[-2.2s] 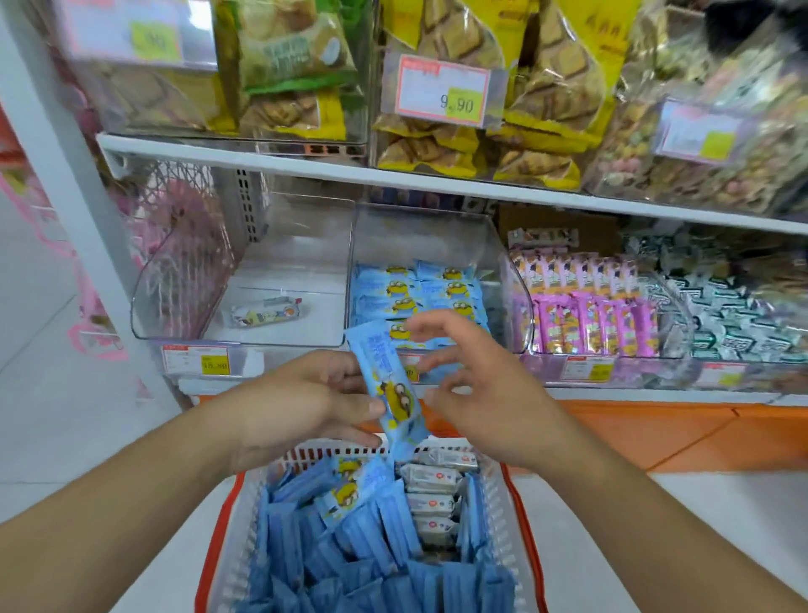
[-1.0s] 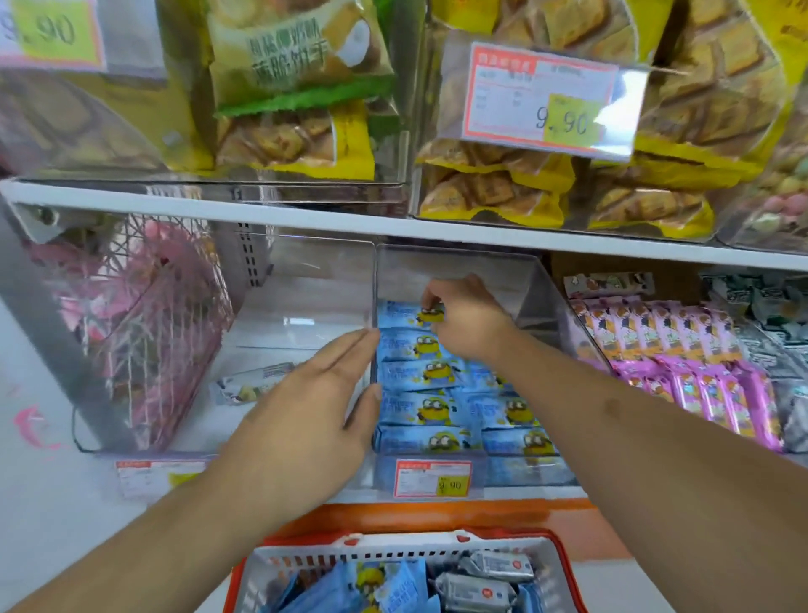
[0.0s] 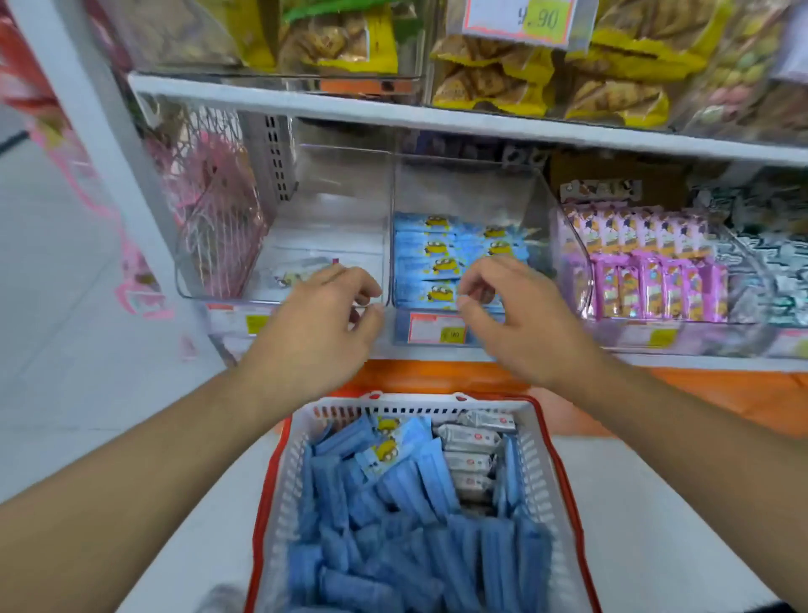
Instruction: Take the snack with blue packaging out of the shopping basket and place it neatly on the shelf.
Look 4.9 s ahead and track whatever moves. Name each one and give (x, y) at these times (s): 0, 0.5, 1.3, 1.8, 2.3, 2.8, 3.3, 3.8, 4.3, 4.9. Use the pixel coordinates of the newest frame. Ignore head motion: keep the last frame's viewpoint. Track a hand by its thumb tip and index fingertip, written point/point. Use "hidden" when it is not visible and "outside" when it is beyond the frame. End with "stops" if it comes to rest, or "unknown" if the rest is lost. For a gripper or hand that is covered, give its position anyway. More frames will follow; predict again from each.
blue Minion snack packet: hidden (428, 462) (460, 424) (473, 347) (503, 231) (490, 229) (500, 227) (482, 223) stops
left hand: (375, 306)/(381, 297) (321, 483)/(258, 449) (435, 420)/(440, 389) (476, 383)/(467, 326) (498, 246)/(484, 221) (482, 235)/(477, 217) (507, 237)/(498, 215) (413, 358)/(417, 364) (315, 474)/(264, 443) (343, 441)/(329, 428)
right hand: (462, 300)/(464, 302) (424, 483)/(446, 461) (478, 444)/(445, 403) (493, 335)/(494, 325) (571, 268)/(573, 226) (572, 270)/(573, 227) (560, 282)/(568, 233) (542, 331)/(541, 306) (414, 501)/(389, 436) (407, 460)/(406, 444)

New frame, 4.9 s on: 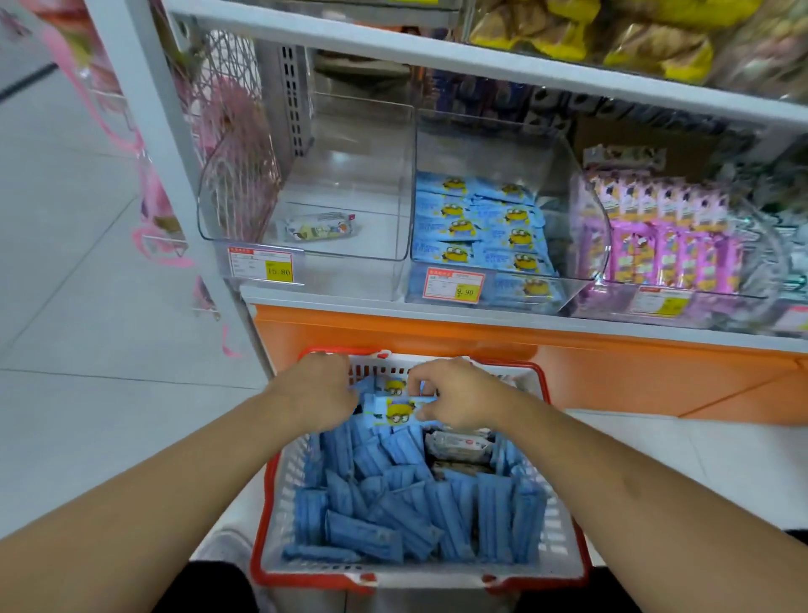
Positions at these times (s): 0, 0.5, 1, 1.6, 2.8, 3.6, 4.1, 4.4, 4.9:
blue Minion snack packet: (396, 409) (453, 330) (488, 205) (438, 205) stops
left hand: (355, 390)/(341, 379) (469, 335)/(450, 329) (423, 205)/(427, 179) (421, 211)/(426, 162) (419, 210)/(425, 157) (421, 210)/(427, 159) (420, 208)/(421, 159) stops
right hand: (415, 413)/(414, 398) (478, 320)/(487, 280) (512, 221)/(509, 198) (459, 213)/(449, 202) (500, 209)/(485, 199) (489, 219)/(489, 192) (500, 217)/(486, 221) (491, 229)/(474, 236) (488, 233)/(465, 227)

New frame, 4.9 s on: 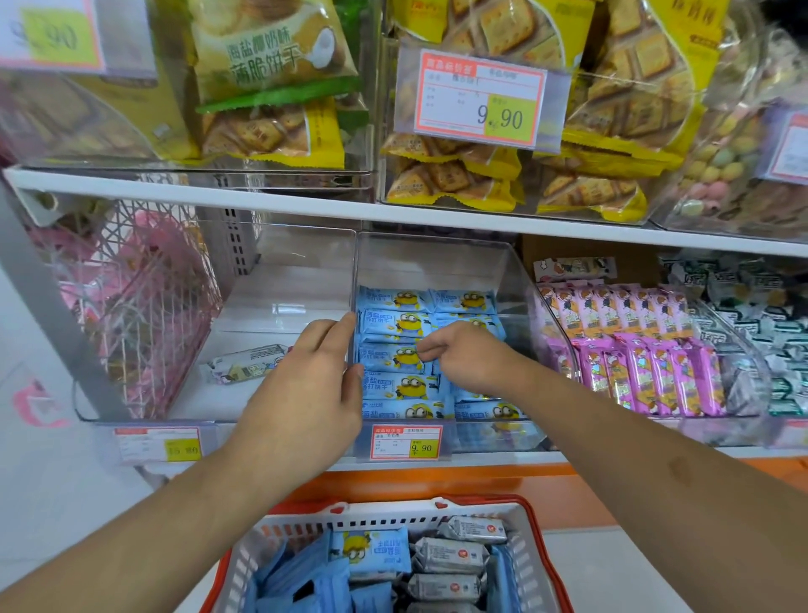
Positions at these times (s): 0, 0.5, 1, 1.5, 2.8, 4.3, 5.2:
blue Minion snack packet: hidden hidden hidden outside (453, 463) (477, 324) (468, 327)
left hand: (356, 360)/(354, 304) (356, 359)/(352, 303) (336, 437)/(336, 398) outside (466, 530)/(453, 451) (487, 339)/(493, 312) outside
right hand: (446, 358)/(420, 350) (469, 354)/(434, 339) (457, 469)/(433, 459) outside (479, 498)/(462, 423) (540, 385)/(556, 321) outside

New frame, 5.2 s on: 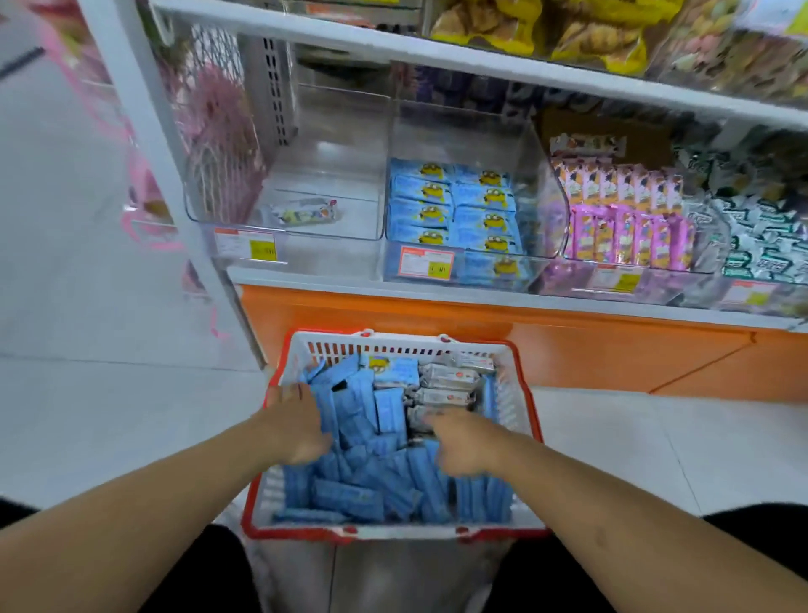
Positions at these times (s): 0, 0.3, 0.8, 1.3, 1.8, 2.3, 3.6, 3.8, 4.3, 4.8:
blue Minion snack packet: hidden (419, 469) (427, 373) (435, 284) (464, 215) (417, 202) (422, 207) stops
blue Minion snack packet: hidden hidden hidden hidden hidden hidden (468, 490) (467, 491) (439, 390) (468, 281)
left hand: (335, 426)/(297, 383) (340, 425)/(328, 401) (399, 357)/(401, 354) (404, 310)/(419, 253) (433, 222)/(423, 161) (399, 200)/(397, 140) (312, 389)/(284, 388) (318, 405)/(291, 427) (375, 369)/(357, 380) (458, 309)/(450, 266)
right hand: (445, 455)/(430, 415) (435, 488)/(415, 447) (443, 362)/(439, 352) (449, 311)/(459, 276) (460, 238)/(464, 197) (419, 223)/(426, 203) (455, 448)/(453, 432) (454, 464)/(462, 449) (456, 373)/(446, 359) (486, 308)/(478, 278)

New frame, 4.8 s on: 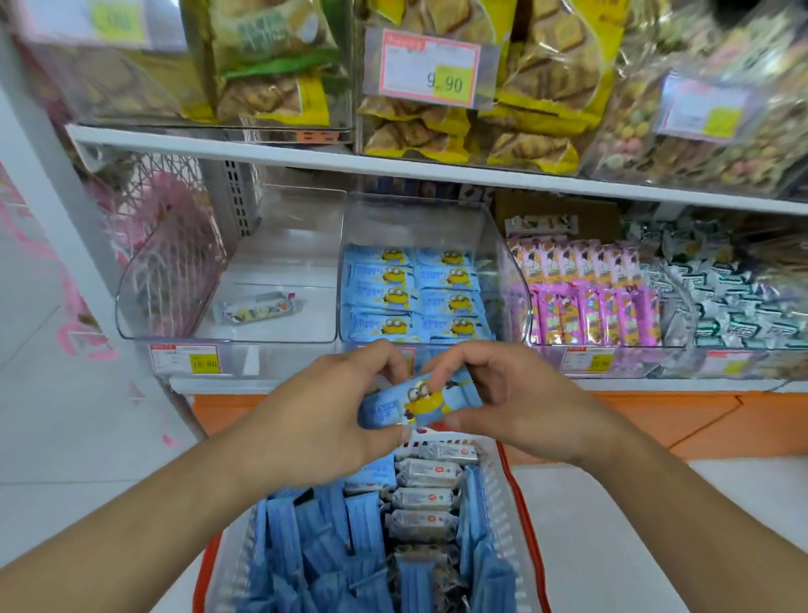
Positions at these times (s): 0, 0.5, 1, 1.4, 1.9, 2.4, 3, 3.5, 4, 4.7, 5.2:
blue Minion snack packet: (420, 401) (464, 278) (462, 298) (464, 299) (446, 302) stops
blue Minion snack packet: (415, 585) (415, 585) (415, 585) (415, 585) (415, 585) (415, 585) outside (402, 388) (407, 306) (378, 321) (383, 322)
left hand: (414, 430)/(402, 380) (445, 294)/(448, 265) (441, 300)/(454, 287) (459, 308)/(462, 281) (404, 317)/(419, 310) (242, 544)/(205, 527) (243, 510)/(229, 486) (382, 426)/(390, 376) (357, 325)/(344, 255) (347, 331)/(344, 254) (279, 471)/(273, 453)
right hand: (446, 423)/(434, 390) (522, 319)/(522, 276) (519, 322)/(525, 274) (519, 325)/(524, 275) (519, 342)/(520, 295) (417, 565)/(403, 516) (422, 587)/(425, 586) (420, 420)/(403, 365) (418, 318)/(422, 301) (389, 330)/(387, 319) (419, 488)/(412, 490)

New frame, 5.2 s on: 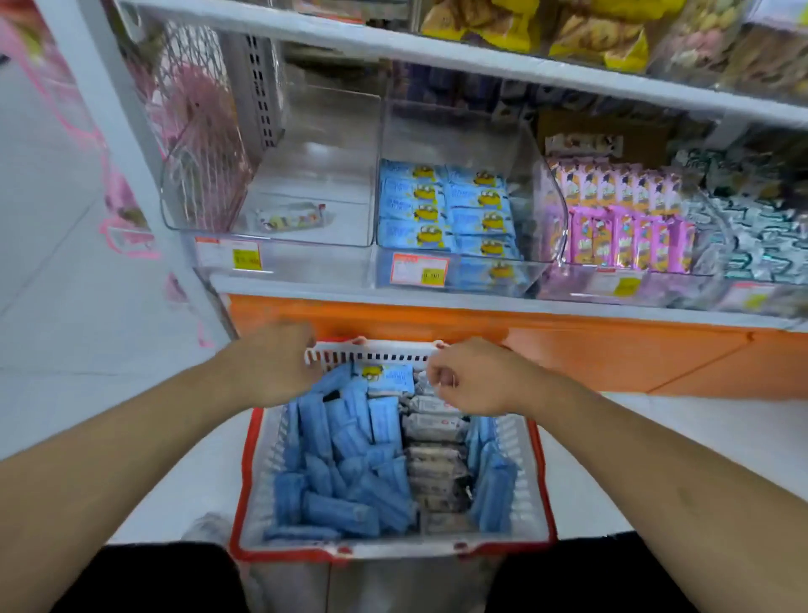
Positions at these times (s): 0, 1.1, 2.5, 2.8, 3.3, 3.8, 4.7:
blue Minion snack packet: hidden (427, 376) (473, 239) stops
blue Minion snack packet: hidden hidden hidden hidden hidden (406, 462) (448, 246)
left hand: (317, 361)/(310, 347) (419, 367)/(412, 379) (400, 228)/(393, 179) (380, 241)/(378, 197) (305, 420)/(269, 412) (311, 436)/(285, 451) (428, 260)/(434, 208)
right hand: (443, 385)/(437, 388) (435, 380)/(427, 372) (494, 246)/(486, 235) (470, 246)/(480, 236) (394, 498)/(384, 460) (407, 483)/(414, 473) (472, 265)/(486, 236)

